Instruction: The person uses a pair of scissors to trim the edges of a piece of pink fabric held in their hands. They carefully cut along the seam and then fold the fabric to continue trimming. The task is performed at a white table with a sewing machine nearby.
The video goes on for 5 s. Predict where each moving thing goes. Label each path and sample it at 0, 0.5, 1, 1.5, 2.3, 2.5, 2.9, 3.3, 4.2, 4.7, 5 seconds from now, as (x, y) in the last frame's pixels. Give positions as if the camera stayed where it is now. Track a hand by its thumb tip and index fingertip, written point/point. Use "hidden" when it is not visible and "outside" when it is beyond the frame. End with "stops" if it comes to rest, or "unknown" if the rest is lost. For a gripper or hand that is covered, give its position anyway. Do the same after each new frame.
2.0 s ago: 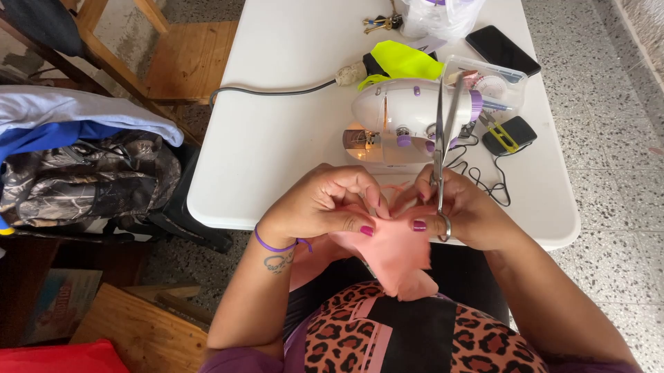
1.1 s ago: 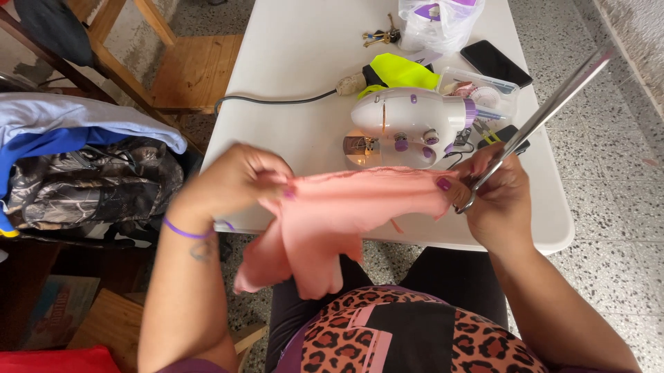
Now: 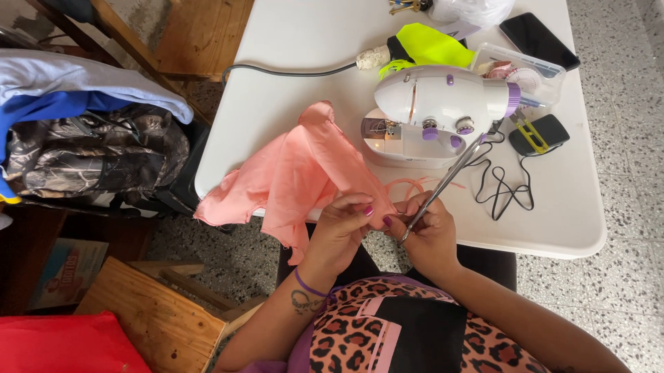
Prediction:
large metal scissors: (441, 186) (414, 203) (395, 234) (396, 231) (399, 225) (400, 225) (400, 227) (403, 229) (403, 226) stops
left hand: (375, 210)/(372, 201) (383, 204)/(369, 173) (380, 197)/(375, 164) (381, 200)/(378, 166) (386, 199)/(382, 166) (387, 201)/(382, 166) (389, 204)/(383, 168) (389, 209)/(384, 164) stops
right hand: (386, 219)/(409, 214) (385, 254)/(392, 234) (388, 274)/(387, 262) (387, 271)/(392, 260) (384, 264)/(401, 259) (381, 262)/(401, 260) (387, 270)/(402, 260) (388, 272)/(404, 259) (383, 265)/(404, 259) (380, 261)/(405, 259) (379, 260)/(403, 258)

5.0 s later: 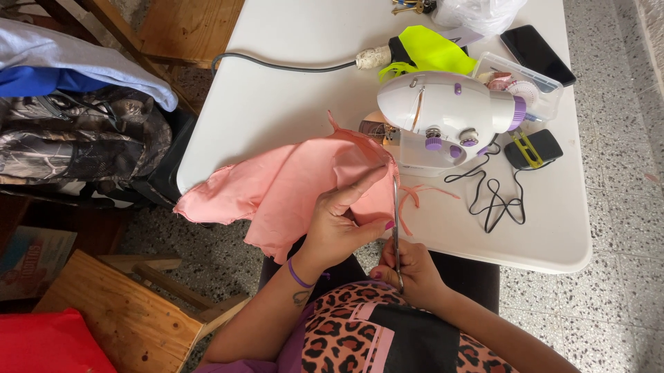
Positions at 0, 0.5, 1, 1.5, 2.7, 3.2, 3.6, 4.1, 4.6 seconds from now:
left hand: (386, 218)/(386, 171) (388, 222)/(390, 175) (385, 225)/(391, 175) (384, 224)/(392, 175) (386, 200)/(380, 171) (393, 206)/(390, 176) stops
right hand: (370, 268)/(395, 267) (379, 276)/(391, 267) (378, 273)/(393, 267) (375, 269)/(395, 269) (375, 274)/(388, 269) (383, 278)/(392, 268) (380, 271)/(393, 267) (378, 268)/(396, 268) (375, 270)/(396, 270)

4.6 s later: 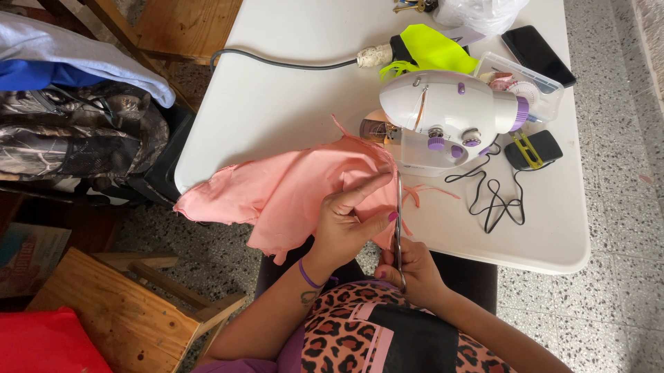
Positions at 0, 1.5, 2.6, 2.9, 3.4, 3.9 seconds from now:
left hand: (394, 210)/(390, 175) (396, 217)/(391, 181) (384, 200)/(381, 171) (385, 201)/(382, 171) stops
right hand: (375, 270)/(396, 270) (375, 265)/(398, 264) (383, 281)/(390, 268) (382, 282)/(390, 268) (381, 280)/(389, 267) (376, 274)/(390, 268)

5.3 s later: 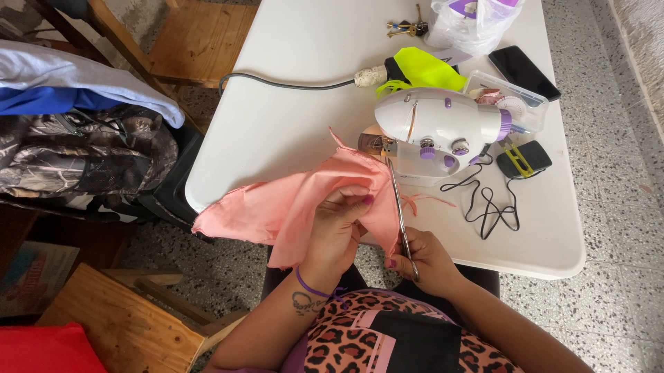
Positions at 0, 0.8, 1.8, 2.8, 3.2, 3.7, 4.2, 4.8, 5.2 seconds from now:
pink fabric piece: (306, 205) (308, 211) (323, 201) (347, 198) (351, 202) (359, 204) stops
large metal scissors: (402, 218) (397, 230) (409, 234) (421, 235) (427, 241) (430, 247) stops
left hand: (368, 199)/(362, 191) (374, 197)/(371, 185) (411, 200)/(403, 171) (434, 199)/(429, 165) (439, 209)/(434, 184) (444, 214)/(446, 179) (442, 220)/(443, 181) (435, 228)/(443, 186) (432, 228)/(442, 183)
right hand: (381, 258)/(393, 258) (376, 272)/(389, 270) (389, 280)/(398, 270) (396, 275)/(407, 270) (402, 280)/(413, 276) (406, 284)/(418, 281) (405, 282)/(418, 283) (409, 292)/(416, 284) (408, 292)/(417, 283)

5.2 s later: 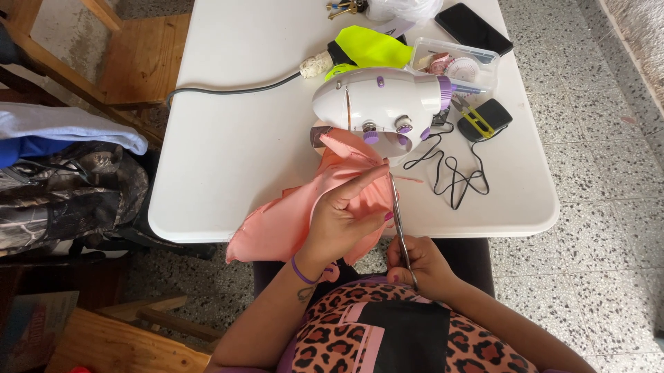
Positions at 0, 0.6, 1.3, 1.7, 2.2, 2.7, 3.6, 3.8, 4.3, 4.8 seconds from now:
pink fabric piece: (307, 205) (299, 207) (307, 213) (313, 212) (316, 220) (322, 224) (324, 221) (322, 221) (311, 218) (298, 208)
large metal scissors: (399, 230) (402, 242) (421, 181) (424, 178) (430, 168) (417, 167) (432, 162) (434, 162) (429, 166) (418, 202)
left hand: (385, 213)/(385, 167) (366, 200)/(371, 192) (370, 218)/(373, 215) (352, 218)/(339, 222) (355, 238)/(352, 222) (372, 237)/(362, 237) (360, 223)/(355, 226) (360, 215)/(357, 221) (378, 219)/(368, 191) (351, 199)/(341, 173)
right hand: (383, 278)/(393, 267) (387, 284)/(401, 271) (375, 219)/(400, 219) (372, 220)/(395, 220) (377, 217)/(402, 215) (371, 218)/(395, 214) (375, 207)/(403, 209) (376, 205)/(405, 208) (375, 211)/(402, 211) (393, 255)/(395, 248)

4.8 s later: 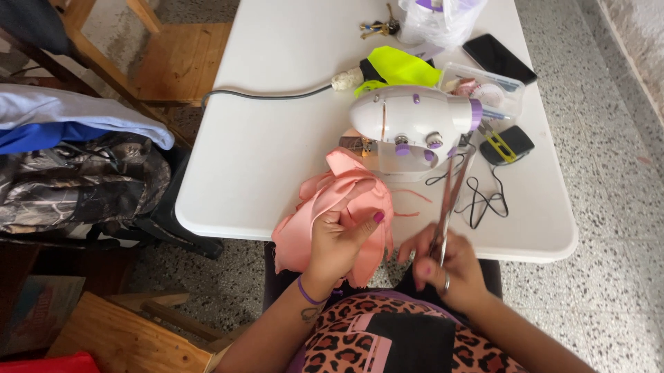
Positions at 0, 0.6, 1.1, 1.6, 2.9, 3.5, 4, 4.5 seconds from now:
pink fabric piece: (330, 212) (316, 202) (322, 206) (334, 211) (336, 215) stops
large metal scissors: (447, 218) (399, 254) (403, 248) (409, 245) (410, 248) stops
left hand: (382, 208)/(375, 183) (373, 196)/(360, 160) (390, 205)/(380, 170) (402, 217)/(391, 181) (400, 225)/(390, 186) (397, 240)/(395, 202) (396, 234)/(393, 206) (394, 232)/(394, 206)
right hand: (419, 266)/(419, 261) (394, 302)/(403, 293) (398, 296)/(401, 286) (395, 288)/(403, 284) (390, 287)/(413, 286) (400, 299)/(412, 287) (399, 294)/(411, 286) (393, 296)/(411, 289)

